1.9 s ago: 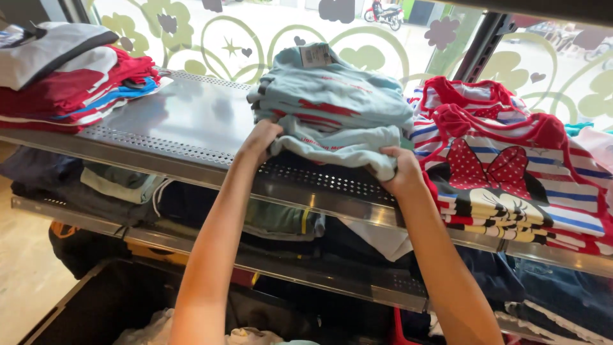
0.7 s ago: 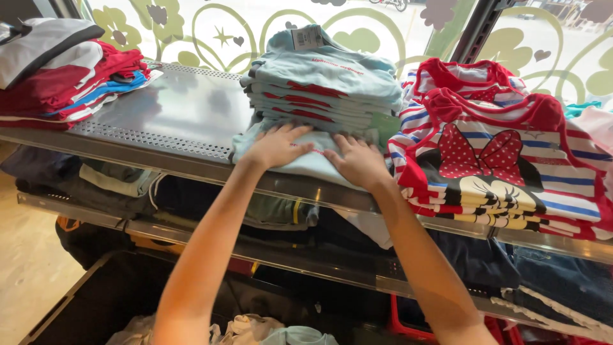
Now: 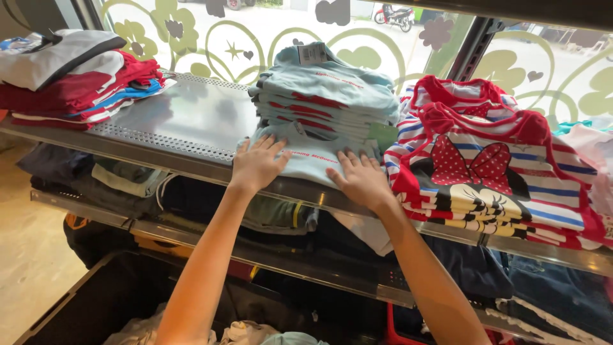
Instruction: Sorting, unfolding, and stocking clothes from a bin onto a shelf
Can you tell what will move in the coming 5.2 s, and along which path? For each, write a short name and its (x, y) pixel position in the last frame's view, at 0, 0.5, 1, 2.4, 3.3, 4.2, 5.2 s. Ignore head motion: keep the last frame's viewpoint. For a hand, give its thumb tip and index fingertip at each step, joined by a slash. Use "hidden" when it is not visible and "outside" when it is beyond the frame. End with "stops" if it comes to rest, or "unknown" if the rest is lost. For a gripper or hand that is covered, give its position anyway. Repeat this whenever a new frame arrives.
light blue Lightning McQueen shirt: (292, 340) (292, 340) (292, 340) outside outside (316, 114) (308, 138)
left hand: (291, 151)/(286, 142) (285, 176)/(290, 161) (272, 188)/(261, 163) outside outside (236, 122)/(236, 115) (251, 127)/(224, 107)
right hand: (330, 170)/(340, 153) (328, 184)/(325, 161) (332, 199)/(336, 179) outside (366, 335)/(351, 326) (378, 163)/(386, 131) (380, 137)/(382, 111)

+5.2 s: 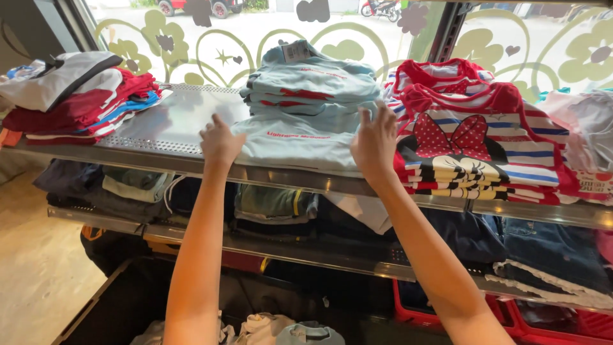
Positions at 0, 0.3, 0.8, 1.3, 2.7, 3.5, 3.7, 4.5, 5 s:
light blue Lightning McQueen shirt: (308, 335) (308, 335) (308, 335) (308, 335) outside (310, 335) (294, 310) (299, 115) (299, 141)
left hand: (244, 134)/(217, 118) (246, 131)/(242, 112) (246, 134)/(232, 125) (285, 316)/(269, 302) outside (269, 339)/(266, 330) (246, 315)/(239, 305) (235, 114)/(221, 104) (248, 131)/(236, 124)
right hand: (361, 134)/(360, 110) (319, 145)/(327, 139) (334, 154)/(349, 138) (304, 318)/(302, 289) outside (352, 335)/(351, 319) (338, 306)/(338, 292) (358, 135)/(357, 131) (359, 150)/(369, 133)

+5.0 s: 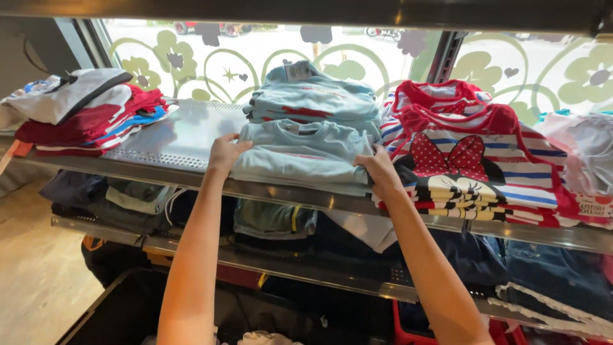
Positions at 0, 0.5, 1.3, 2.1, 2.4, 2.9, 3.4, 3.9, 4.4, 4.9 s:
light blue Lightning McQueen shirt: (301, 153) (357, 179) stops
light blue Lightning McQueen shirt: outside outside outside outside (292, 312) (305, 335) (302, 336) (320, 327) (325, 334) (316, 330)
left hand: (253, 145)/(242, 139) (313, 162)/(308, 150) (313, 178)/(312, 156) outside/(278, 344) outside outside outside outside/(274, 342) outside outside/(256, 335)
right hand: (357, 161)/(366, 146) (304, 162)/(309, 147) (308, 180)/(311, 153) outside/(304, 327) outside/(308, 333) outside outside outside (376, 339)/outside (362, 335)/(358, 336)

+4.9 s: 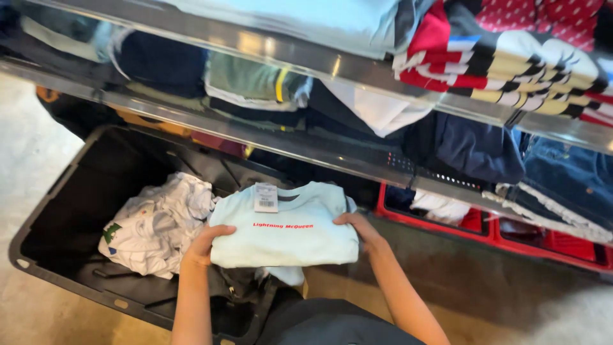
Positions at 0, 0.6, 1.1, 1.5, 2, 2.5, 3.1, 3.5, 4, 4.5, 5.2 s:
light blue Lightning McQueen shirt: (284, 227) (266, 177) outside outside outside (265, 16) stops
light blue Lightning McQueen shirt: (285, 275) (285, 275) (285, 275) (285, 275) (285, 275) (285, 275) (291, 237) (296, 232) (304, 224) (284, 202) (301, 172)
left hand: (235, 226)/(233, 213) (179, 156)/(194, 149) outside outside outside outside (291, 234)/(280, 215) (283, 201)/(289, 212) (278, 216)/(281, 225) (259, 224)/(266, 227) (283, 194)/(306, 194)
right hand: (338, 220)/(335, 218) (378, 124)/(363, 128) outside outside outside outside (304, 213)/(308, 197) (310, 237)/(309, 240) (322, 215)/(321, 220) (289, 182)/(297, 174) (315, 146)/(309, 145)

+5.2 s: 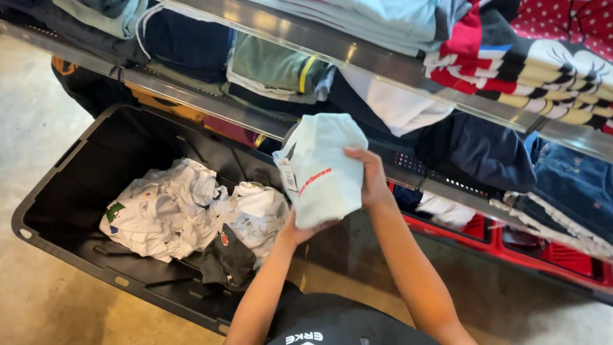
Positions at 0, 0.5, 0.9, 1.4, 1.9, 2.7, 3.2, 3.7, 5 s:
light blue Lightning McQueen shirt: (323, 172) (333, 161) (324, 162) (299, 172) (285, 149) outside outside stops
left hand: (298, 193)/(320, 195) (285, 185)/(284, 186) (276, 166)/(313, 172) (240, 171)/(242, 171) (208, 138)/(211, 135) outside outside outside (220, 219)/(191, 204)
right hand: (346, 148)/(338, 146) (363, 143)/(357, 138) (350, 141)/(345, 137) (353, 154)/(350, 151) (356, 122)/(360, 108) outside (415, 8)/outside outside (253, 194)/(241, 165)

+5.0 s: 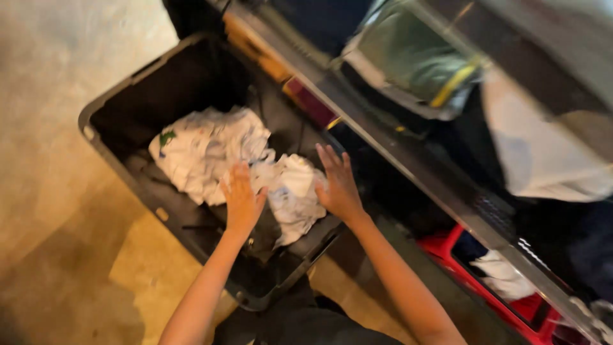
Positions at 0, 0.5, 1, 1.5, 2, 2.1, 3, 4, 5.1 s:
dark grey garment with red patch: (263, 235) (263, 235) (276, 221) (290, 220) (289, 213) (290, 211) (331, 242) (374, 247) (381, 263)
small pale blue garment: hidden hidden hidden (275, 222) (282, 226) (281, 219) (300, 178) (307, 208) (362, 212)
left hand: (268, 189)/(246, 164) (269, 230)/(259, 208) (277, 231)/(277, 231) (266, 226)/(260, 224) (280, 221)/(279, 217) (281, 216)/(279, 212) (278, 174)/(259, 164) (271, 193)/(271, 194) (374, 247)/(378, 202)
right hand: (316, 180)/(319, 147) (314, 208)/(310, 182) (314, 227)/(311, 203) (312, 229)/(311, 224) (298, 227)/(299, 222) (293, 221)/(296, 215) (332, 207)/(336, 182) (361, 223)/(351, 208) (366, 201)/(361, 191)

